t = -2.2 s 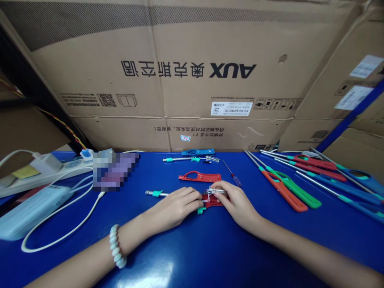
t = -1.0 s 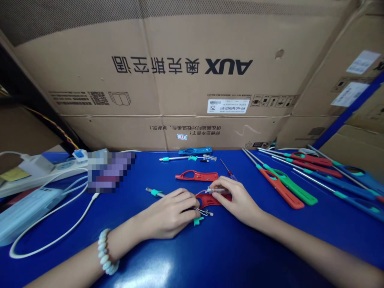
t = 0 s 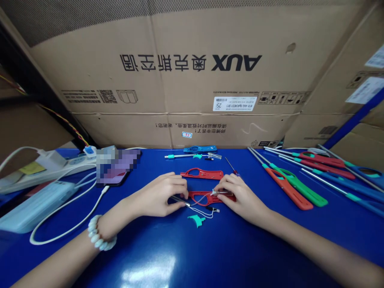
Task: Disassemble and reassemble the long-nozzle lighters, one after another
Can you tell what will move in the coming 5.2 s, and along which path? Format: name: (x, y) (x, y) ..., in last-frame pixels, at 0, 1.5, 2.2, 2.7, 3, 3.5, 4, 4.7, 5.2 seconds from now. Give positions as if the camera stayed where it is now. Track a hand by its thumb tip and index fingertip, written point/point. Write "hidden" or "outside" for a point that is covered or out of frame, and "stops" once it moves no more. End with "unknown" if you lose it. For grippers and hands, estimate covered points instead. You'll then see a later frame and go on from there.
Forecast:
metal lighter nozzle assembly with wires and gas tank: (188, 203) (189, 189) (189, 194) stops
left hand: (186, 203)/(187, 203) (186, 189)/(187, 191) (184, 193)/(185, 196) (184, 192)/(188, 195) (185, 193)/(187, 196) (190, 193)/(187, 197) (190, 194)/(188, 198) (194, 194)/(193, 195) (211, 192)/(209, 194)
right hand: (220, 193)/(216, 195) (221, 186)/(216, 186) (220, 192)/(216, 193) (221, 193)/(216, 194) (220, 193)/(216, 194) (220, 192)/(216, 193) (221, 192)/(217, 193) (221, 193)/(218, 195) (222, 195)/(220, 198)

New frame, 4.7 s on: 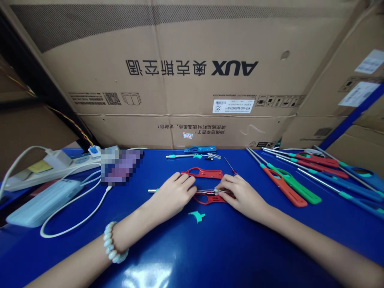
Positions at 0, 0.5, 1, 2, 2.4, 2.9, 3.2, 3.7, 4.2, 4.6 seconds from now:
metal lighter nozzle assembly with wires and gas tank: (192, 191) (192, 193) (193, 191) (188, 198) stops
left hand: (194, 191)/(193, 193) (211, 190)/(208, 192) (209, 188)/(208, 193) (184, 197)/(187, 197) (186, 195)/(189, 198) (187, 197)/(185, 200) (190, 195)/(186, 200) (199, 191)/(200, 196) (199, 192)/(199, 197) (200, 194)/(198, 198)

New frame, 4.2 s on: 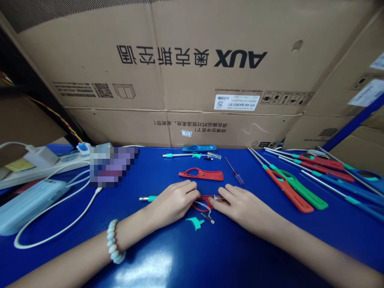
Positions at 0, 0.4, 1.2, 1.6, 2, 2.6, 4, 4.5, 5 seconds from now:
small green plastic trigger: (196, 222) (196, 222) (196, 222) (196, 222) (196, 222) (196, 222) (197, 223) (200, 219) (202, 205)
red lighter handle shell half: (209, 202) (209, 202) (212, 204) (212, 205) (213, 206) (208, 204) (213, 207) stops
left hand: (198, 196)/(198, 201) (199, 197)/(197, 201) (199, 201)/(200, 204) (199, 203)/(200, 205) (200, 203)/(199, 204) (199, 203)/(199, 205) (197, 224)/(199, 224) (198, 217)/(200, 217) (202, 202)/(201, 203)
right hand: (221, 202)/(213, 201) (220, 202)/(213, 201) (224, 199)/(214, 203) (224, 199)/(220, 205) (225, 201)/(221, 206) (214, 223)/(214, 222) (221, 203)/(219, 207) (219, 204)/(219, 209) (218, 205)/(219, 211)

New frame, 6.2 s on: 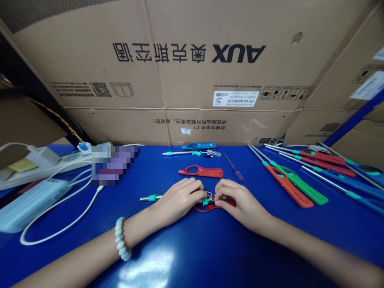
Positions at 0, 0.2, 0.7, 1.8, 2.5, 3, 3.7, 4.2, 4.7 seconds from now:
left hand: (205, 198)/(206, 199) (203, 198)/(207, 199) (198, 195)/(210, 197) (200, 197)/(208, 204) (204, 202)/(205, 205) (208, 205)/(203, 208) (208, 205)/(204, 209) (208, 206)/(206, 207) (208, 206)/(213, 203)

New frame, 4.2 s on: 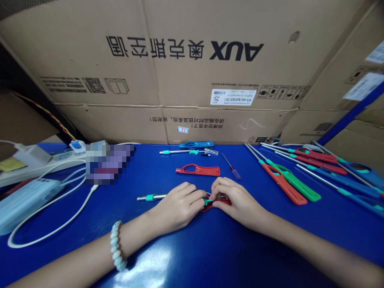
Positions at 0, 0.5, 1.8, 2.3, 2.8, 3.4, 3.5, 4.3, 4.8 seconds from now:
left hand: (205, 204)/(203, 206) (205, 205)/(210, 202) (202, 198)/(203, 203) (204, 201)/(203, 204) (205, 205)/(205, 203) (208, 211)/(206, 203) (208, 212)/(205, 203) (208, 209)/(208, 195) (202, 200)/(204, 203)

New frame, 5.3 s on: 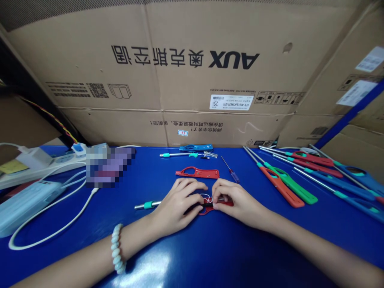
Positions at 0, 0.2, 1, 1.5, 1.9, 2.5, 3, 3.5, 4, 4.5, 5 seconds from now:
left hand: (201, 205)/(205, 207) (202, 206)/(208, 208) (203, 207)/(207, 210) (204, 206)/(206, 210) (203, 207)/(212, 201) (205, 206)/(211, 204) (205, 206)/(210, 205) (204, 205)/(210, 205) (206, 205)/(210, 207) stops

